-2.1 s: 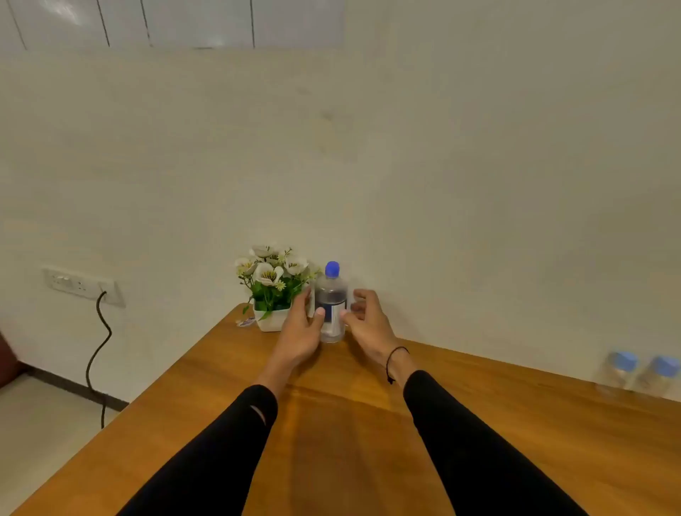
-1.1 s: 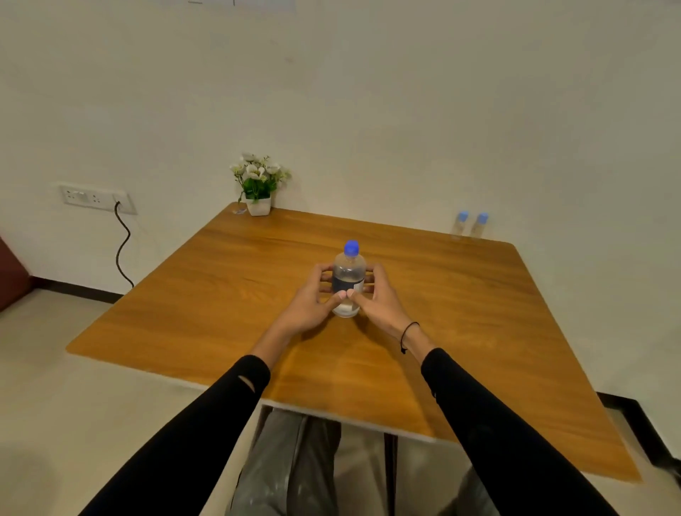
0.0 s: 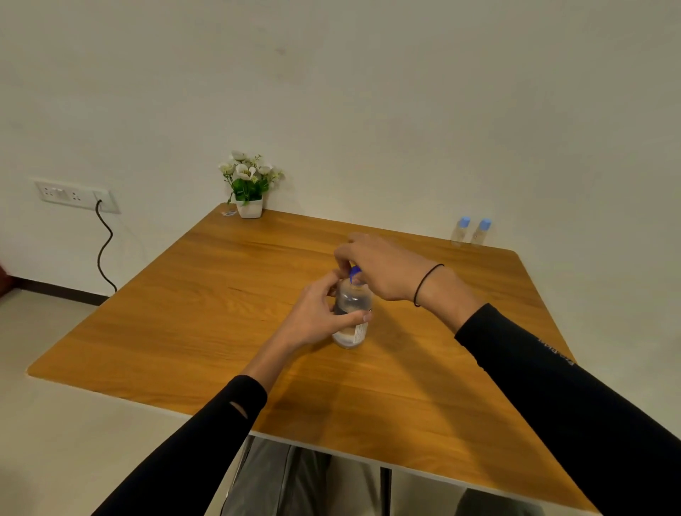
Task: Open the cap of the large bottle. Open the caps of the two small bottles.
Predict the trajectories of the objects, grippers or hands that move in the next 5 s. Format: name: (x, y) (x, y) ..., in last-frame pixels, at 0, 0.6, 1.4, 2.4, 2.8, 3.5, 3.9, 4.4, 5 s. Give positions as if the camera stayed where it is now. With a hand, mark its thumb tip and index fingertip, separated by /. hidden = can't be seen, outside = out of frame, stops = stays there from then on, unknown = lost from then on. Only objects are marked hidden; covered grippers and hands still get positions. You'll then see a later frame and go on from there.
dark blue bottle cap: (355, 272) (359, 270) (352, 269) (354, 272) (355, 269) (357, 270) (355, 269) (392, 277) (390, 309)
left hand: (373, 313)/(358, 276) (372, 313)/(360, 280) (371, 314)/(363, 280) (373, 315)/(363, 282) (372, 315)/(362, 280) (371, 315)/(363, 278) (371, 315)/(361, 280) (324, 263)/(338, 268) (342, 265)/(345, 261)
right hand: (352, 277)/(347, 273) (338, 279)/(350, 265) (349, 274)/(357, 267) (341, 280)/(351, 257) (343, 278)/(350, 266) (338, 277)/(349, 261) (345, 275)/(351, 269) (386, 280)/(398, 274) (410, 274)/(424, 260)

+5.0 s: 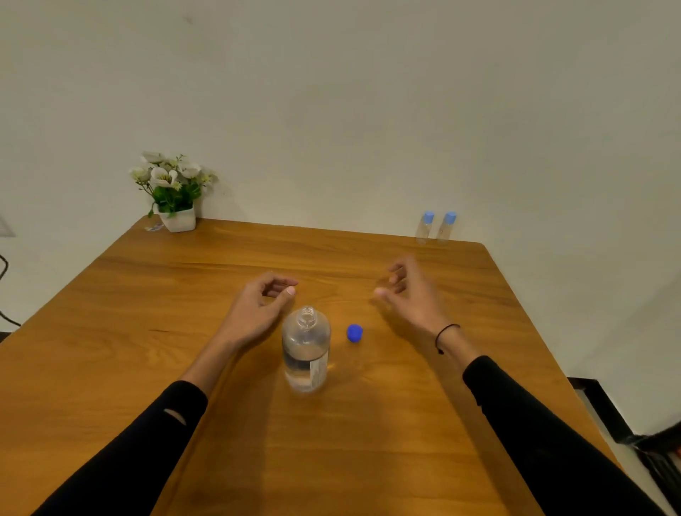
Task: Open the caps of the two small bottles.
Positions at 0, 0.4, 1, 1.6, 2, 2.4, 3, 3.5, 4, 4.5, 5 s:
small clear bottle: (424, 231) (424, 231) (395, 233) (300, 241) (280, 267) (279, 267) (277, 273) (297, 277) (267, 293) (281, 305) (282, 310)
light blue small cap: (428, 217) (428, 217) (400, 220) (317, 226) (304, 248) (300, 248) (302, 254) (324, 256) (376, 307) (379, 315) (380, 316)
left hand: (293, 289)/(296, 282) (314, 259)/(317, 253) (321, 259)/(320, 247) (312, 252)/(303, 218) (293, 275)/(295, 248) (289, 276)/(291, 254) (286, 288)/(289, 261) (301, 292)/(307, 265) (279, 306)/(273, 287) (284, 321)/(272, 287) (283, 270)/(282, 249)
right hand: (375, 291)/(389, 272) (402, 237)/(434, 230) (388, 232)/(395, 241) (313, 208)/(323, 222) (301, 270)/(280, 229) (280, 264)/(268, 207) (295, 265)/(289, 257) (309, 266)/(312, 259) (369, 311)/(384, 314) (376, 316)/(396, 299) (426, 239)/(464, 231)

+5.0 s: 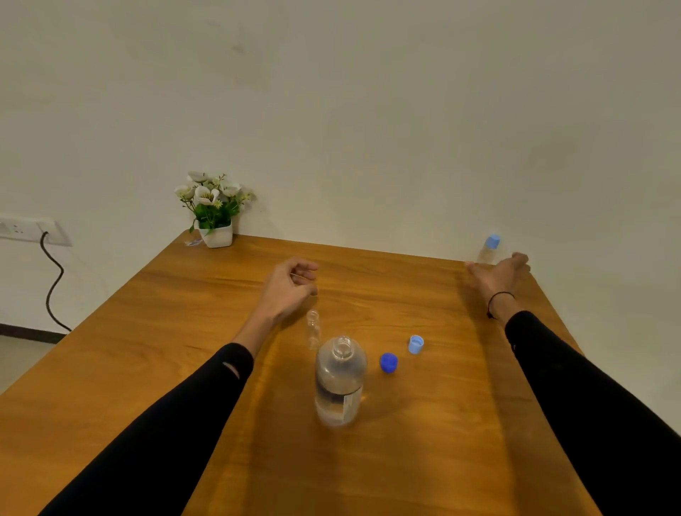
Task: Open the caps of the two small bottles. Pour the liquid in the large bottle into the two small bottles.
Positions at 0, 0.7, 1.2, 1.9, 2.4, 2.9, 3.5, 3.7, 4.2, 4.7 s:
small clear bottle: (485, 256) (441, 249) (366, 256) (348, 283) (339, 286) (317, 292) (278, 346) (278, 352) (290, 364) (294, 372)
light blue small cap: (493, 241) (451, 230) (389, 236) (365, 280) (362, 278) (402, 277) (418, 401) (419, 406) stops
left hand: (316, 291)/(316, 269) (365, 258)/(364, 244) (373, 268)/(358, 242) (358, 297)/(349, 270) (348, 301)/(339, 270) (319, 315)/(311, 285) (284, 364)/(276, 339) (284, 372)/(276, 350) (295, 386)/(291, 344) (299, 391)/(300, 348)
right hand: (466, 264)/(508, 256) (440, 246)/(451, 249) (376, 236)/(384, 251) (355, 258)/(362, 222) (336, 265)/(355, 244) (398, 261)/(385, 253) (414, 381)/(421, 371) (406, 376)/(428, 347) (310, 403)/(352, 346) (326, 407)/(349, 338)

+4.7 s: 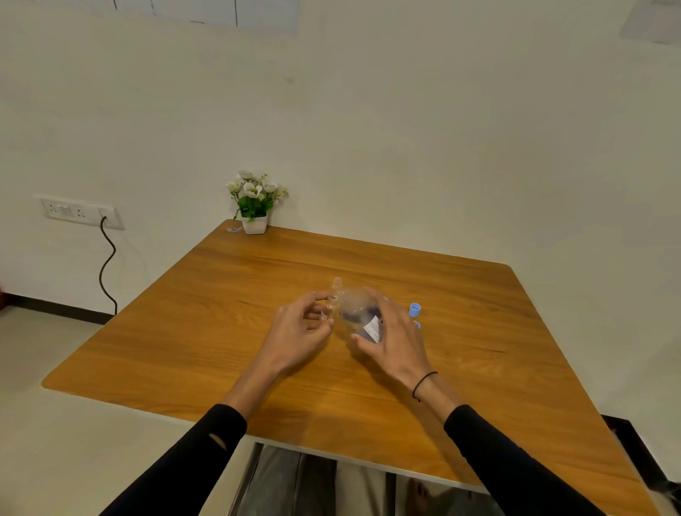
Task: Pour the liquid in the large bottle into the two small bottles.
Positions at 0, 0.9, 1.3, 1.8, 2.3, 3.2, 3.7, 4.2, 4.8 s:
large clear bottle with label: (365, 318) (375, 317) (375, 315) (377, 315) stops
right hand: (350, 333)/(368, 287) (367, 336)/(367, 286) (371, 334)/(366, 284) stops

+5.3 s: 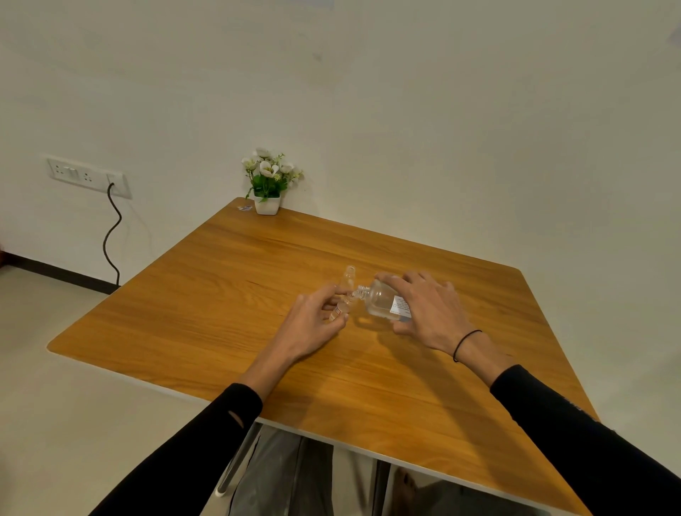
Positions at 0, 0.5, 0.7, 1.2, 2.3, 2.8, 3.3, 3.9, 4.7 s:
large clear bottle with label: (390, 302) (390, 302) (391, 301) (391, 301) (383, 299) (393, 299) (397, 292) stops
small clear bottle: (350, 276) (350, 276) (350, 276) (350, 276) (350, 276) (350, 276) (350, 276) (356, 254) (359, 276)
left hand: (347, 317)/(352, 288) (346, 316)/(352, 288) (346, 316)/(353, 287) (345, 314)/(352, 286) (347, 308)/(348, 281) (337, 315)/(333, 292) (330, 278)/(327, 257) (362, 267)/(364, 258) (371, 290)/(370, 274)
right hand: (387, 323)/(382, 269) (387, 322)/(382, 269) (387, 322)/(382, 269) (385, 321)/(382, 268) (373, 319)/(382, 269) (371, 310)/(401, 267) (375, 301)/(406, 264) (378, 294)/(405, 255) (384, 310)/(398, 257)

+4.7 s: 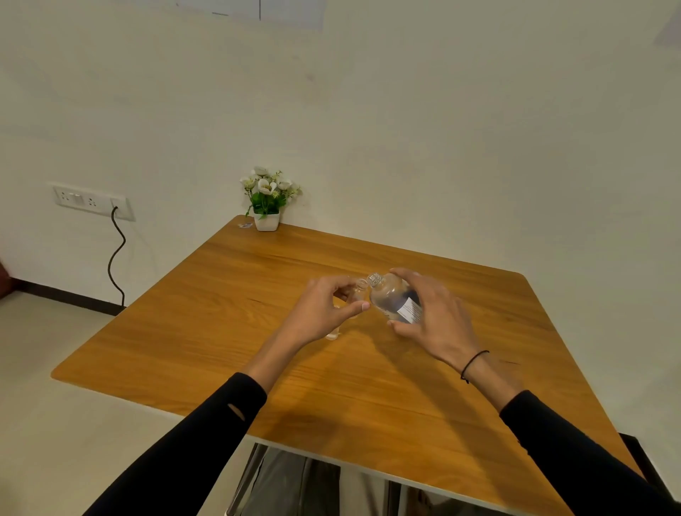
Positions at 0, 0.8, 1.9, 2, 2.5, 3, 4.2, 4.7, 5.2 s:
small clear bottle: (356, 291) (352, 305) stops
right hand: (384, 323)/(396, 269) (395, 322)/(393, 269) (398, 323)/(393, 267) (398, 323)/(393, 268) (402, 321)/(394, 268) stops

